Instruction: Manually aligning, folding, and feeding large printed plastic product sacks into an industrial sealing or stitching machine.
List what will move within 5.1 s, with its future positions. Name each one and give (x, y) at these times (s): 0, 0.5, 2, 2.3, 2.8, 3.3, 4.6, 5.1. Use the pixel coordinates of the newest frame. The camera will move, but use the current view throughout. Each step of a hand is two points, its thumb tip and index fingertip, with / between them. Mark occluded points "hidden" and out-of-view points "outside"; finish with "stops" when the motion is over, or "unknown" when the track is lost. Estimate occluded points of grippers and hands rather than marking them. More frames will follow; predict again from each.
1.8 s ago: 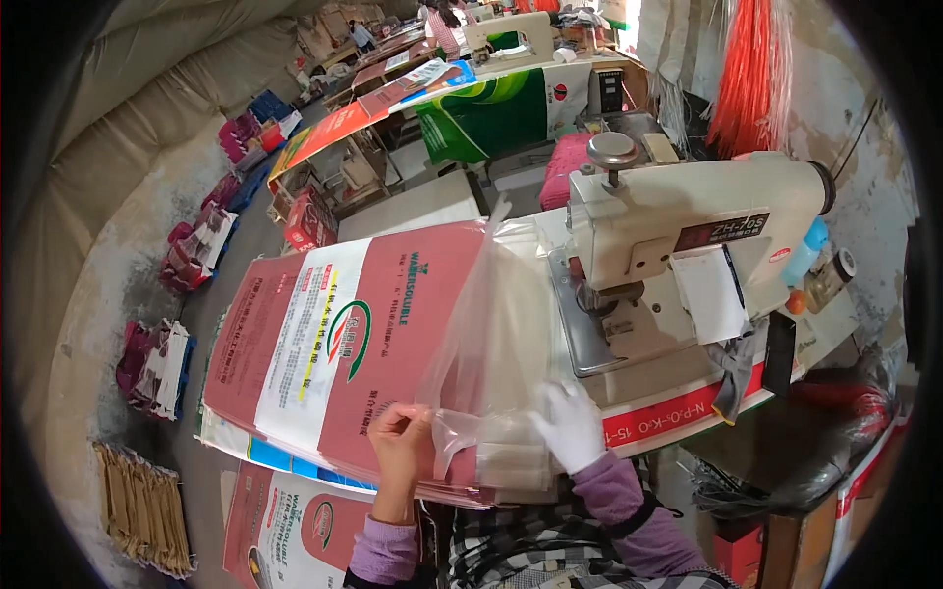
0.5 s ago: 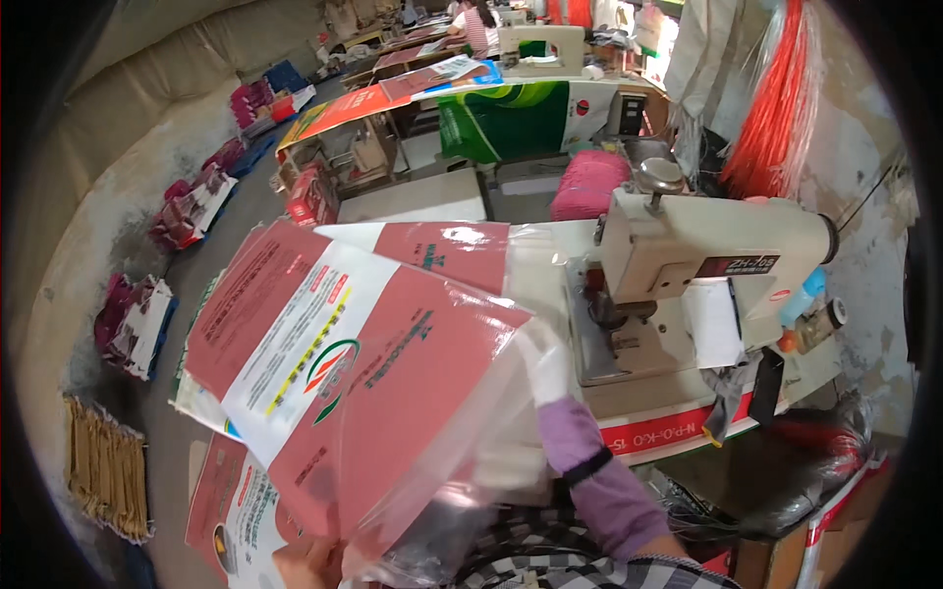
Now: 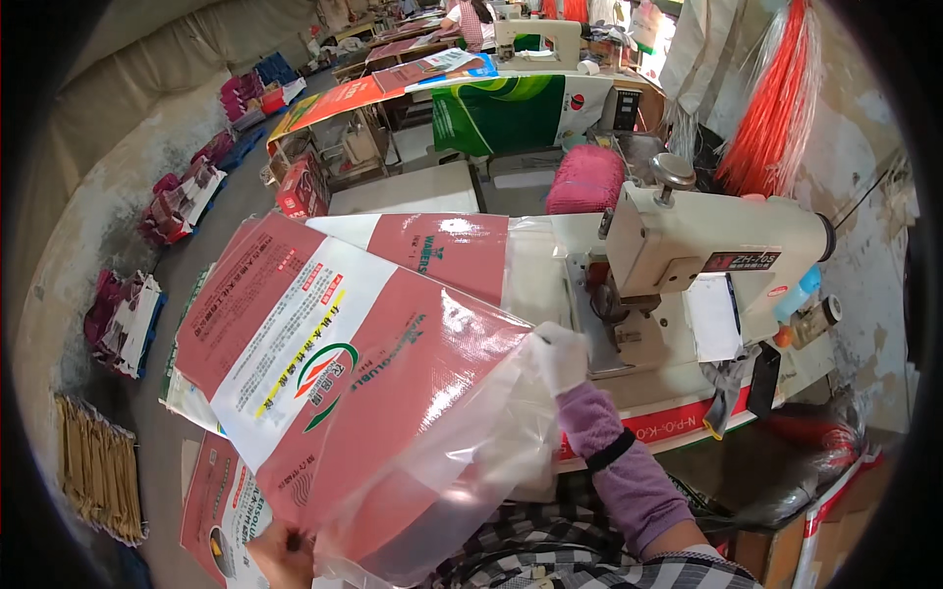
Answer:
pink and white printed plastic sack: (354, 390) (306, 364) (558, 355) (636, 377) (652, 358) (606, 335) (456, 323) (389, 232)
left hand: (304, 536)/(296, 537) (227, 269)/(236, 255) (547, 519)/(532, 527) (586, 508)/(599, 494) (602, 475)/(609, 455) (662, 412)/(659, 409) (531, 360)/(573, 294) (221, 165)/(234, 140)
right hand: (533, 351)/(530, 337) (434, 524)/(423, 514) (569, 410)/(560, 392) (579, 457)/(573, 426) (585, 469)/(598, 427) (577, 404)/(577, 392) (572, 359)/(578, 335) (635, 372)/(633, 353)

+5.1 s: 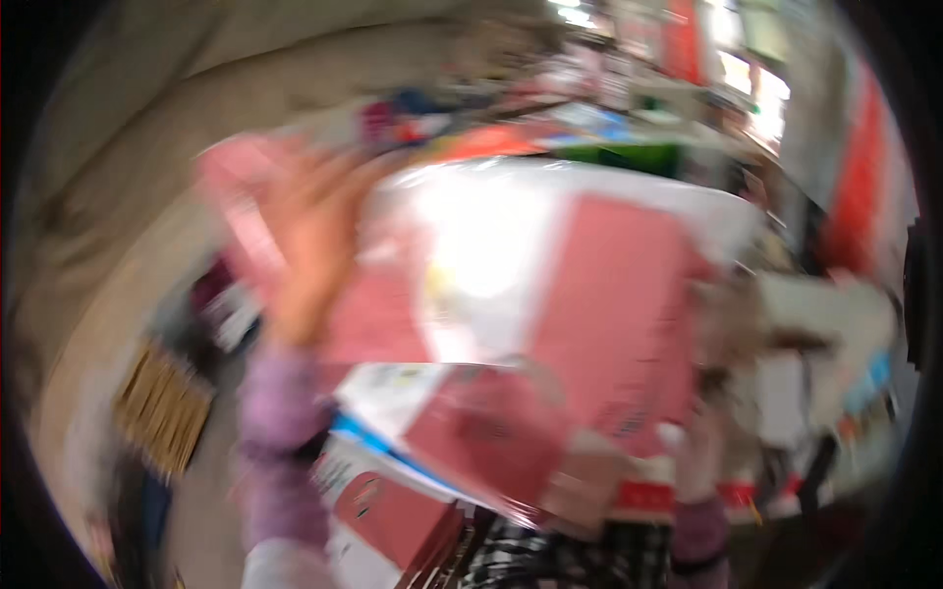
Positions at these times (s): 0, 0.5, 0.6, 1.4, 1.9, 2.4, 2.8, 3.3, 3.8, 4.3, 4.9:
pink and white printed plastic sack: (486, 287) (541, 410) (510, 413) (515, 391) (421, 381) (318, 537) (297, 476) stops
pink and white printed plastic sack: (464, 420) (464, 420) (464, 420) (464, 420) (464, 420) (464, 420) (464, 420) (509, 368) (463, 354) (389, 366) (398, 360)
left hand: (361, 212)/(371, 194) (660, 465)/(683, 428) (635, 403)/(645, 378) (384, 448)/(390, 425) (340, 465)/(350, 459) outside (520, 532)/(514, 510) (560, 453)/(562, 453) (570, 485)/(569, 470) (590, 452)/(584, 445) (518, 418)/(523, 414)
right hand: (680, 434)/(685, 417) (588, 546)/(587, 549) (594, 542)/(591, 553) (597, 526)/(603, 513) (524, 463)/(538, 435) (447, 513)/(429, 495) (488, 561)/(493, 542) (571, 449)/(575, 452) (579, 456)/(580, 461) (612, 430)/(618, 432) (601, 444)/(613, 441)

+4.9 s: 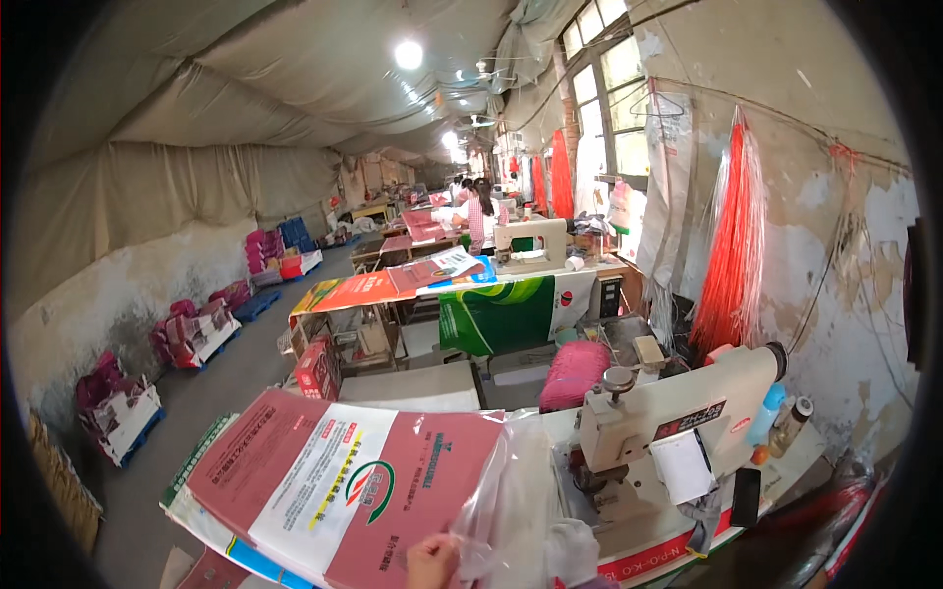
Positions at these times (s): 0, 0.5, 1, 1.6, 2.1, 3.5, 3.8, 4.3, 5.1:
pink and white printed plastic sack: (368, 493) (424, 483) (419, 524) (424, 521) (421, 511) (526, 493) (544, 508) (615, 508) (596, 490)
left hand: (454, 538)/(457, 535) (445, 565)/(439, 566) outside outside (399, 438)/(412, 427) outside outside outside outside
right hand: (535, 547)/(545, 542) (460, 571)/(454, 566) (503, 532)/(501, 526) (528, 516)/(530, 514) outside (538, 561)/(534, 556) (571, 570)/(557, 557) outside/(589, 570) (570, 565)/(579, 535)

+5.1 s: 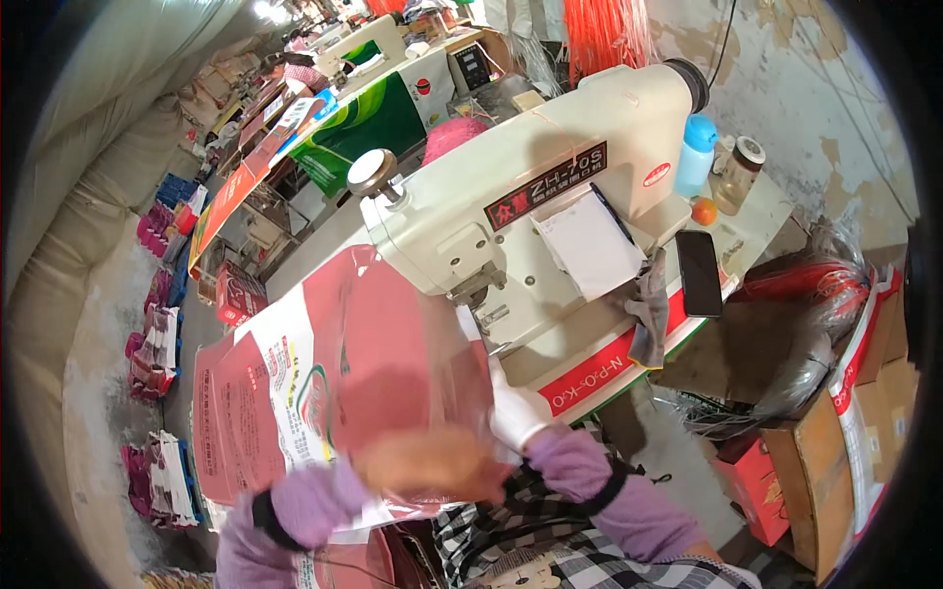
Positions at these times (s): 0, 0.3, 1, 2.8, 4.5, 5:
pink and white printed plastic sack: (346, 390) (356, 405) (356, 403) (314, 366) outside (295, 578)
left hand: (489, 497)/(494, 480) (534, 514)/(515, 494) (460, 456)/(468, 445) (152, 335)/(154, 332) outside (424, 519)/(405, 501)
right hand: (498, 407)/(500, 363) (508, 409)/(497, 384) (510, 433)/(501, 436) (429, 428)/(455, 424) (412, 521)/(389, 519) (454, 541)/(451, 531)

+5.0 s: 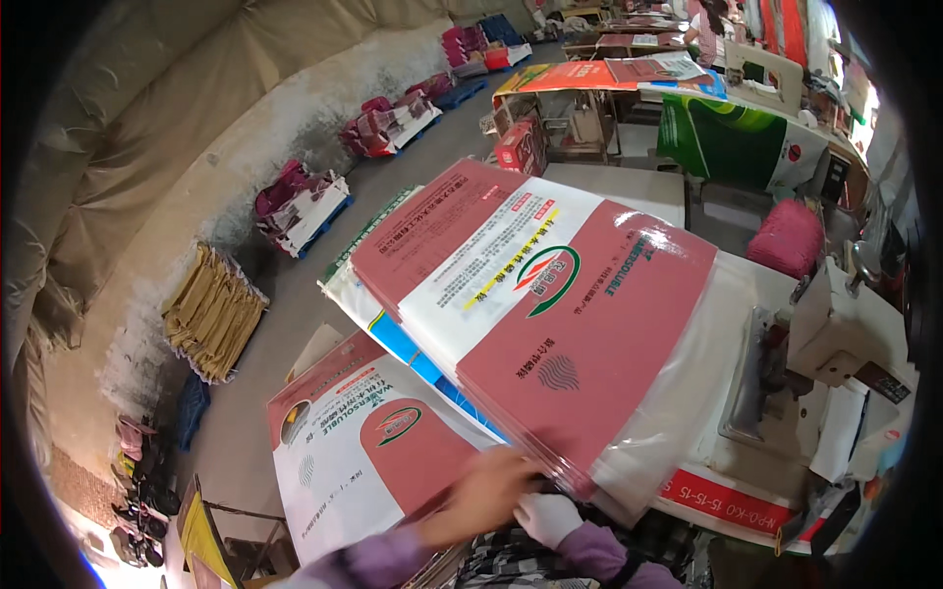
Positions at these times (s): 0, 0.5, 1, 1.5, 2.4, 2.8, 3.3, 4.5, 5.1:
pink and white printed plastic sack: (530, 302) (541, 303) (530, 298) (532, 307) (492, 351) (604, 378) (630, 397) (628, 367) (641, 353)
left hand: (537, 488)/(543, 460) (624, 401)/(624, 403) (580, 403)/(581, 394) (511, 446)/(504, 440) (337, 394)/(349, 388) (681, 297)/(703, 296) (711, 370)/(727, 378) (606, 552)/(601, 539) (650, 578)/(657, 562)
right hand: (515, 515)/(518, 504) (632, 414)/(638, 409) (572, 429)/(578, 417) (518, 475)/(508, 466) (610, 390)/(612, 363) (670, 530)/(684, 512) (653, 577)/(656, 568) (653, 511)/(679, 483) (697, 436)/(695, 441)

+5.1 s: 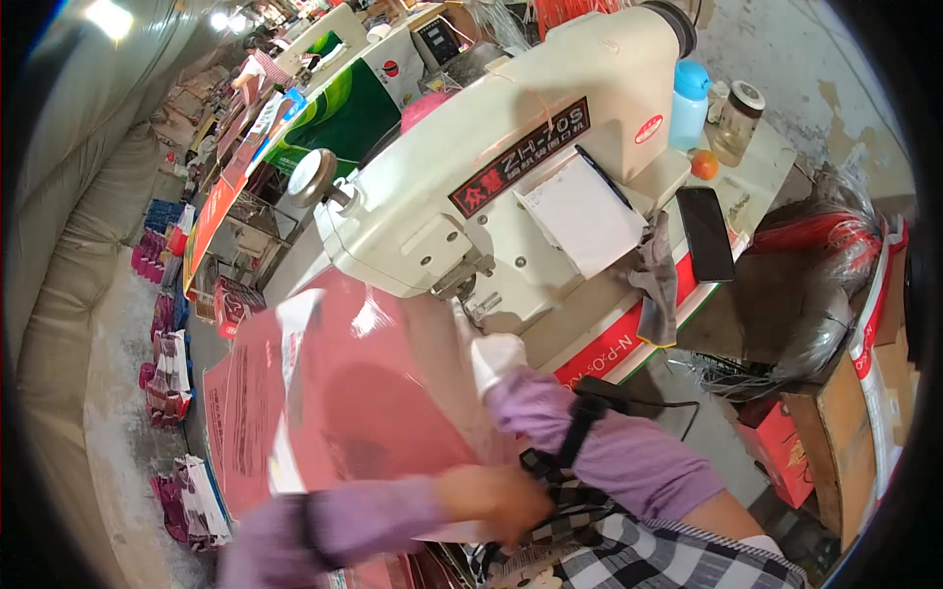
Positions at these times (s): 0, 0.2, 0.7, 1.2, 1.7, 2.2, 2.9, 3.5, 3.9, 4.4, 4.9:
pink and white printed plastic sack: (354, 405) (347, 406) (340, 417) (363, 384) (360, 400) (354, 420) (272, 466) outside (328, 585) stops
pink and white printed plastic sack: (243, 444) (243, 444) (243, 444) (243, 444) (243, 444) (243, 444) (243, 444) (243, 444) (330, 411) (326, 416) (317, 415)
left hand: (532, 529)/(540, 504) (491, 478)/(494, 450) (532, 499)/(525, 494) (426, 504)/(421, 498) (220, 401)/(221, 383) (323, 571)/(317, 539) (331, 573)/(333, 564) outside (468, 443)/(446, 429) (451, 426)/(445, 426) (366, 452)/(369, 447)
right hand: (495, 371)/(501, 373) (483, 350)/(485, 346) (508, 397)/(510, 353) (499, 363)/(485, 316) (517, 391)/(498, 367) (524, 459)/(517, 443) (398, 388)/(377, 349) (447, 509)/(442, 510) (485, 544)/(487, 536) (458, 372)/(468, 374) (414, 467)/(421, 441)

